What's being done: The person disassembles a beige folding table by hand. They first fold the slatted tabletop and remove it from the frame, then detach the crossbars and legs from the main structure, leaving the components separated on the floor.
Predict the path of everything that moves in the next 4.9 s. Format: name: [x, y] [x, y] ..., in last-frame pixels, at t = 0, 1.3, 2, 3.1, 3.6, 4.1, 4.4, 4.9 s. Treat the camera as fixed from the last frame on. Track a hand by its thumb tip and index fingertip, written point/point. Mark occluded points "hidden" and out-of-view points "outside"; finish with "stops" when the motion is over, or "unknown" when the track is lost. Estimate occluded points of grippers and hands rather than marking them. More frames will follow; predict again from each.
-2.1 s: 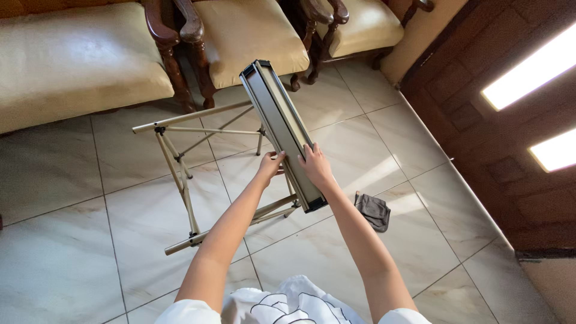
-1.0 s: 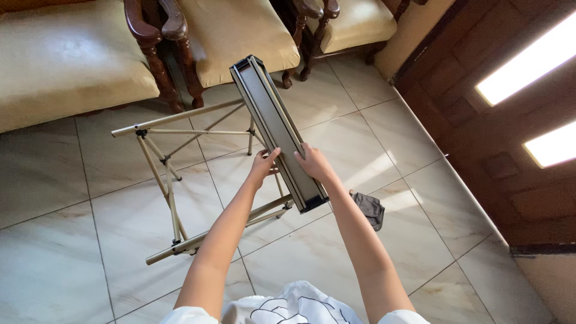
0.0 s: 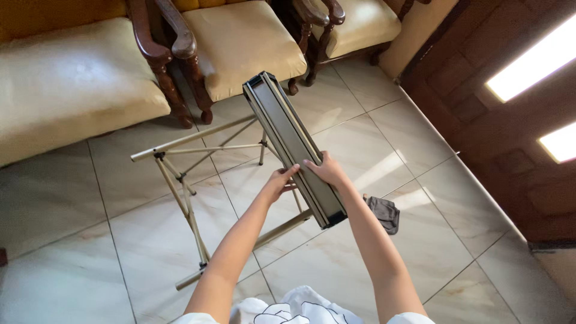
folded beige slatted tabletop: [294, 149] [293, 151] [295, 152] [303, 147] [295, 144] [297, 174] [295, 175] [295, 161]
left hand: [296, 167]/[297, 172] [301, 160]/[283, 166] [304, 163]/[278, 164] [313, 161]/[293, 157] [294, 160]/[292, 154] [287, 184]/[287, 170] [267, 171]/[281, 170] [221, 185]/[248, 178]
right hand: [305, 162]/[323, 152] [307, 160]/[309, 161] [312, 161]/[313, 169] [319, 159]/[319, 166] [311, 163]/[314, 162] [328, 129]/[318, 135] [331, 133]/[321, 135] [344, 128]/[334, 126]

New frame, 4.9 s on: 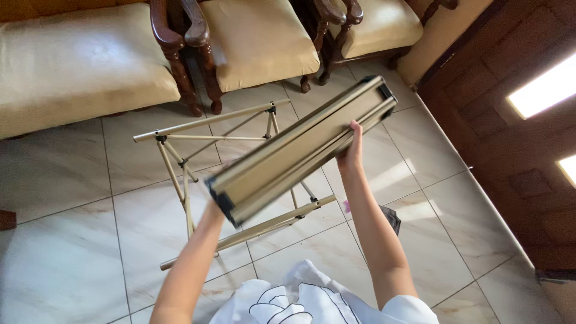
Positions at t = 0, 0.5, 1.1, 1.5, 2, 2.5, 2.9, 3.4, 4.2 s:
folded beige slatted tabletop: [301, 150] [308, 139] [316, 169] [363, 190] [425, 227] [467, 265] [464, 268] [428, 261] [396, 258]
left hand: [227, 165]/[254, 163] [268, 165]/[257, 158] [276, 173]/[271, 166] [321, 187]/[314, 178] [383, 216]/[374, 208] [419, 244]/[411, 234] [414, 245]/[411, 240] [383, 246]/[379, 247] [363, 247]/[356, 245]
right hand: [354, 123]/[345, 121] [353, 141]/[347, 137] [366, 183]/[356, 174] [411, 210]/[400, 198] [471, 257]/[454, 241] [507, 303]/[487, 286] [499, 304]/[483, 292] [450, 290]/[443, 283] [411, 286]/[406, 283]

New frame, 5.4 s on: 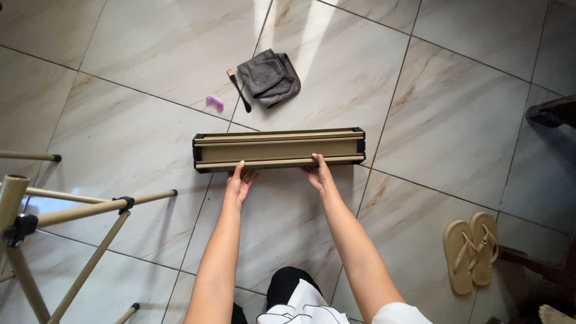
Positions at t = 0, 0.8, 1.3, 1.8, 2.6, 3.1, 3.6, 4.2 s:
beige folding table leg frame: [45, 238] [45, 238] [45, 238] [45, 238] [14, 172] [32, 174] [42, 163] [51, 168]
beige crossbar with holes: [4, 225] [4, 225] [4, 225] [4, 225] [60, 201] [70, 205] [87, 211] [92, 212]
left hand: [242, 163]/[245, 162] [236, 161]/[238, 164] [199, 184]/[199, 182] [97, 276]/[104, 273] outside outside outside outside
right hand: [316, 152]/[311, 152] [302, 150]/[305, 156] [253, 155]/[250, 155] [159, 189]/[159, 186] [53, 167]/[49, 136] [81, 180]/[81, 161] [127, 207]/[136, 190] [100, 274]/[117, 252]

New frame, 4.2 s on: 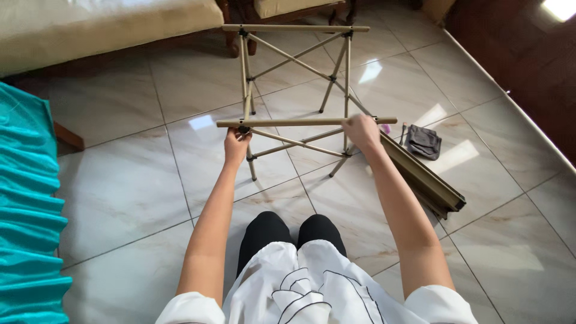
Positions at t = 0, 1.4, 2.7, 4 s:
left hand: [250, 133]/[242, 126] [245, 134]/[244, 130] [253, 126]/[253, 126] [257, 134]/[254, 131]
right hand: [344, 124]/[348, 127] [250, 128]/[270, 125] [227, 119]/[257, 128] [251, 136]/[257, 130]

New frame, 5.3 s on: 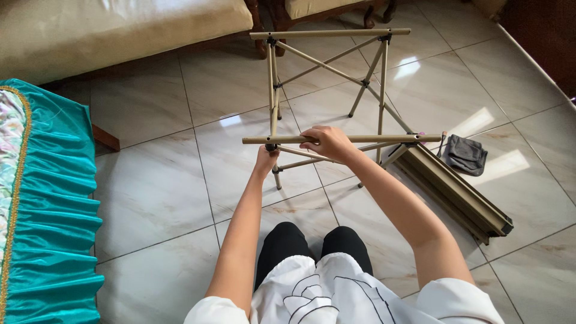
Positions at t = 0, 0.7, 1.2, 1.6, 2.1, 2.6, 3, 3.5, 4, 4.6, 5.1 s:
beige crossbar with holes: [344, 139] [338, 135] [335, 134] [334, 143] [335, 144] [333, 141] [326, 137] [317, 129] [319, 126] [319, 125] [322, 97]
left hand: [279, 150]/[278, 153] [278, 153]/[279, 156] [275, 156]/[276, 160] [274, 156]/[277, 154] [283, 159]/[273, 165] [305, 160]/[302, 156] [318, 160]/[318, 157] [322, 161]/[321, 162] stops
right hand: [301, 148]/[302, 137] [303, 141]/[307, 130] [303, 140]/[315, 134] [298, 151]/[308, 143] [304, 150]/[314, 142] [347, 146]/[351, 136] [359, 141]/[363, 132] [359, 138]/[363, 130] [360, 137]/[365, 129] [362, 137]/[367, 129] [374, 129]/[375, 123]

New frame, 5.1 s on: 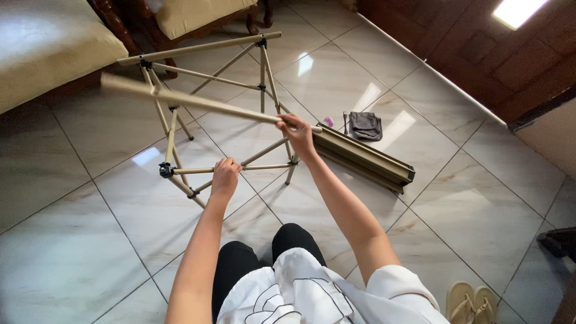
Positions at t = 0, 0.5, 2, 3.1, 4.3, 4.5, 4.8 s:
beige crossbar with holes: [216, 106] [222, 91] [229, 138] [253, 157] [383, 180] [381, 179] [372, 176]
left hand: [241, 169]/[240, 169] [241, 169]/[240, 170] [208, 142]/[214, 141] [227, 158]/[230, 158] [370, 172]/[368, 174] [367, 170]/[366, 172] [357, 166]/[356, 170]
right hand: [276, 126]/[276, 120] [282, 119]/[280, 113] [268, 137]/[273, 125] [299, 155]/[298, 162] [424, 193]/[418, 192] [417, 192]/[411, 192] [403, 189]/[397, 188]

